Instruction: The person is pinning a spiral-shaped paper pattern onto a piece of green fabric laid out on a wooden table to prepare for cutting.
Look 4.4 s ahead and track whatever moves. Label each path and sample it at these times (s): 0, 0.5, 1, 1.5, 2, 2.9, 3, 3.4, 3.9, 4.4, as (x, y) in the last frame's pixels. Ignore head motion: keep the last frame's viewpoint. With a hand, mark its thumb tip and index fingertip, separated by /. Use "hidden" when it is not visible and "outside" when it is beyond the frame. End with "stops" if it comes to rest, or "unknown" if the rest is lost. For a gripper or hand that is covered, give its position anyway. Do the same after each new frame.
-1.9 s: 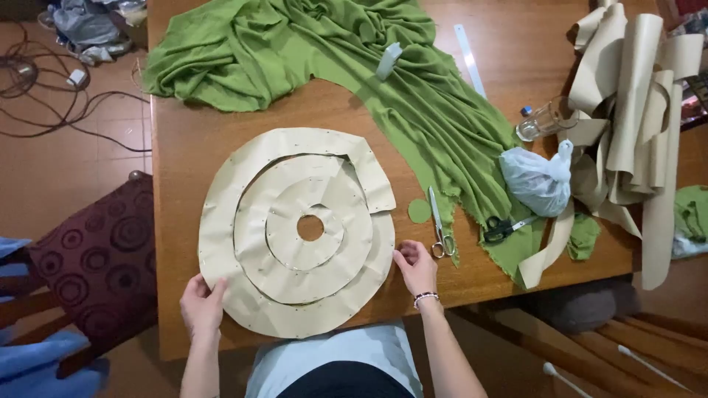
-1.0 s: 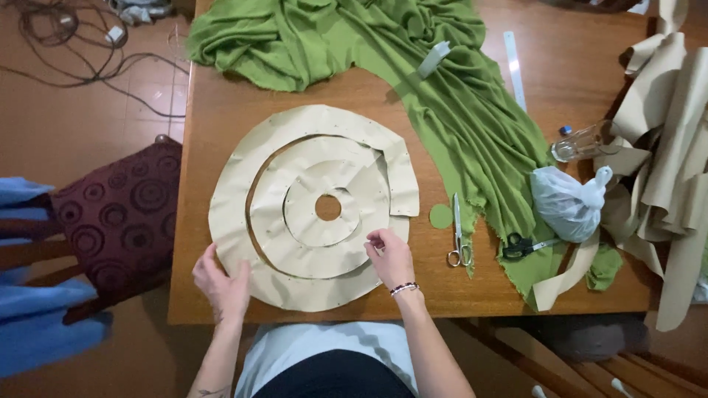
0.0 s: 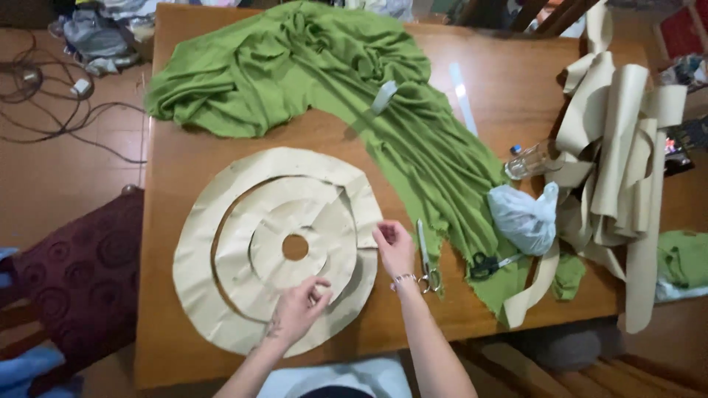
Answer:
small clear plastic pin box: (377, 106) (379, 105) (360, 283) (334, 297) (364, 276) (403, 216) stops
translucent pin box lid: (385, 94) (384, 97) (369, 271) (437, 217) (442, 229) stops
left hand: (329, 295)/(329, 288) (377, 279)/(378, 271) (363, 293)/(353, 271) (354, 297)/(330, 290) (363, 290)/(354, 270) (288, 323)/(286, 312) (295, 322)/(294, 310) (348, 306)/(360, 285) (350, 301)/(366, 273) (360, 258)/(360, 249)
right hand: (374, 231)/(377, 226) (385, 107)/(379, 88) (372, 284)/(373, 260) (442, 231)/(453, 228) (360, 291)/(357, 269) (375, 286)/(386, 276) (368, 292)/(382, 279) (364, 286)/(374, 278) (366, 289)/(372, 285) (385, 243)/(388, 237)

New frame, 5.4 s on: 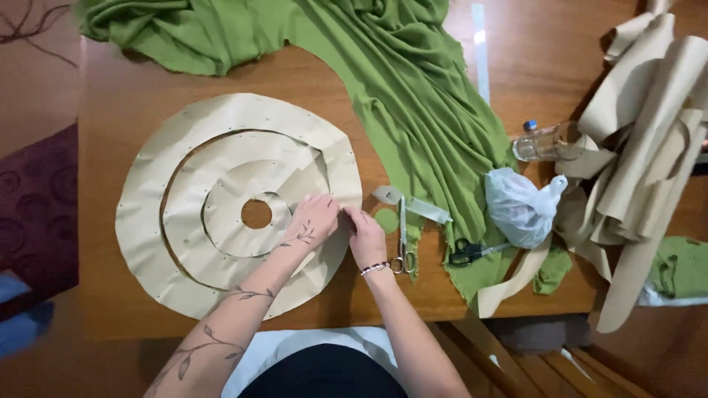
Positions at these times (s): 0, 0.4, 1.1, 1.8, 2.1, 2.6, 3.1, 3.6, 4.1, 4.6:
spiral paper pattern pinned to green fabric: (253, 212) (254, 211) (251, 213) (235, 215) (237, 211) (247, 213) (244, 215) (234, 210) (223, 206) (228, 205)
left hand: (334, 216)/(333, 209) (342, 225)/(337, 220) (275, 271)/(279, 265) (276, 238)/(266, 205) (276, 237)/(271, 200) (208, 247)/(187, 221) (223, 288)/(182, 256) (180, 267)/(164, 215) (176, 222)/(166, 196) (271, 316)/(272, 305)
right hand: (356, 228)/(346, 208) (353, 227)/(346, 220) (400, 206)/(398, 202) (305, 213)/(304, 204) (306, 212)/(304, 203) (315, 221)/(312, 211) (318, 216)/(321, 192) (299, 257)/(309, 237) (272, 301)/(268, 286) (271, 277)/(266, 270)

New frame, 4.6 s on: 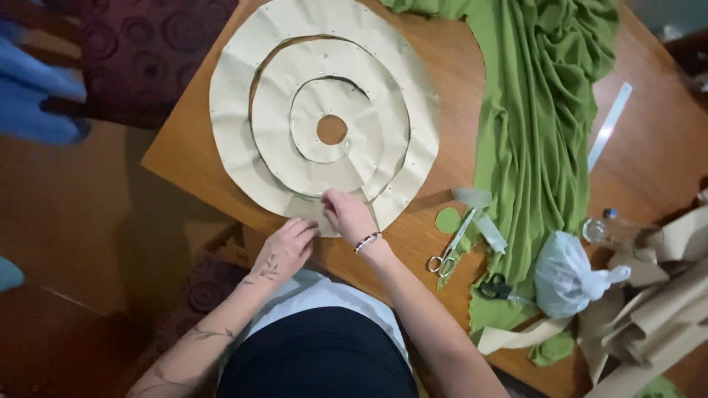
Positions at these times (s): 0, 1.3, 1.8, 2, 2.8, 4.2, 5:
left hand: (314, 243)/(319, 234) (324, 219)/(317, 196) (320, 216)/(317, 198) (324, 181)/(322, 179) (304, 165)/(304, 167) (337, 165)/(337, 166) (348, 207)/(347, 207)
right hand: (325, 211)/(326, 203) (327, 196)/(324, 188) (345, 186)/(343, 183) (324, 185)/(334, 171) (327, 171)/(328, 152) (346, 181)/(355, 156) (365, 210)/(366, 203)

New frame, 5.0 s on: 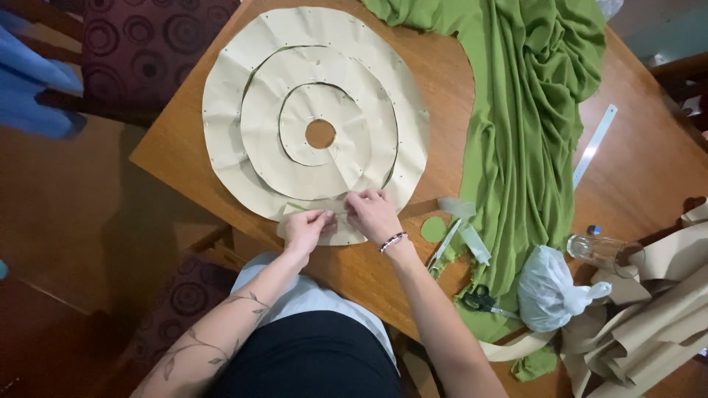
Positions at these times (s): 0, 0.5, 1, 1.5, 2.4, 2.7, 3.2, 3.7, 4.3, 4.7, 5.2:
spiral paper pattern pinned to green fabric: (319, 133) (322, 133) (319, 135) (321, 136) (319, 138) (320, 137) (321, 138) (328, 135) (330, 138) (336, 139) (340, 141)
left hand: (333, 211)/(332, 211) (334, 213)/(333, 212) (333, 215)/(332, 215) (335, 215)/(333, 214) (306, 216)/(301, 214) (307, 216)/(301, 213) (374, 230)/(376, 230) (365, 219)/(362, 218) (368, 215)/(363, 217) (392, 223)/(390, 220) (397, 221)/(399, 223)
right hand: (350, 215)/(351, 208) (359, 242)/(360, 235) (350, 247)/(348, 235) (347, 249)/(346, 231) (304, 251)/(308, 231) (325, 248)/(323, 237) (368, 204)/(366, 198) (388, 193)/(381, 187) (410, 190)/(413, 178) (394, 234)/(405, 222) (402, 239)/(408, 231)

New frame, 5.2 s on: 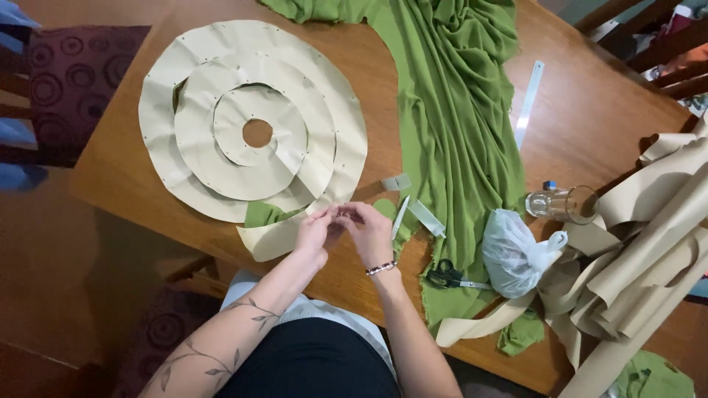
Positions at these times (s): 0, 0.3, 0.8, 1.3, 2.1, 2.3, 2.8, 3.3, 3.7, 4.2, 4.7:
spiral paper pattern pinned to green fabric: (257, 133) (257, 131) (256, 133) (256, 133) (250, 135) (243, 129) (265, 133) (278, 114) stops
left hand: (334, 204)/(339, 207) (344, 204)/(343, 210) (339, 225)/(340, 220) (313, 234)/(315, 228) (303, 221)/(276, 193) (281, 219)/(262, 192) (202, 208)/(216, 177) (194, 171)/(204, 164) (193, 207)/(203, 186) (199, 209)/(211, 191) (186, 201)/(206, 192)
right hand: (336, 219)/(340, 209) (346, 216)/(341, 209) (410, 189)/(409, 186) (403, 187)/(404, 179) (293, 126)/(292, 101) (297, 128)/(291, 104) (305, 199)/(318, 170) (270, 200)/(267, 189) (229, 197)/(229, 188) (230, 194)/(230, 185) (223, 217)/(223, 213)

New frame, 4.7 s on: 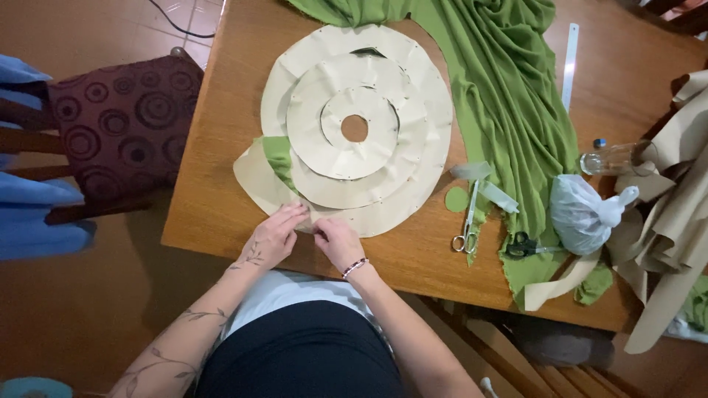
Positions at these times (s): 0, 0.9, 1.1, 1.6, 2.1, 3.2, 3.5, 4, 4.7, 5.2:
spiral paper pattern pinned to green fabric: (354, 129) (360, 132) (362, 134) (363, 132) (363, 136) (366, 135) (365, 135) (368, 134) (365, 132) (365, 130)
left hand: (292, 230)/(309, 217) (320, 233)/(327, 220) (338, 241)/(343, 228) (350, 238)/(349, 226) (348, 225)/(347, 224) (359, 208)/(350, 209) (355, 205)/(348, 207) (374, 202)/(373, 202) (336, 175)/(331, 174) (336, 176)/(331, 173)
right hand: (316, 236)/(316, 232) (361, 225)/(361, 213) (358, 223)/(356, 212) (356, 222)/(358, 214) (361, 227)/(360, 211) (378, 200)/(378, 198) (387, 201)/(382, 191) (377, 207)/(375, 192) (348, 182)/(341, 169) (361, 181)/(356, 170)

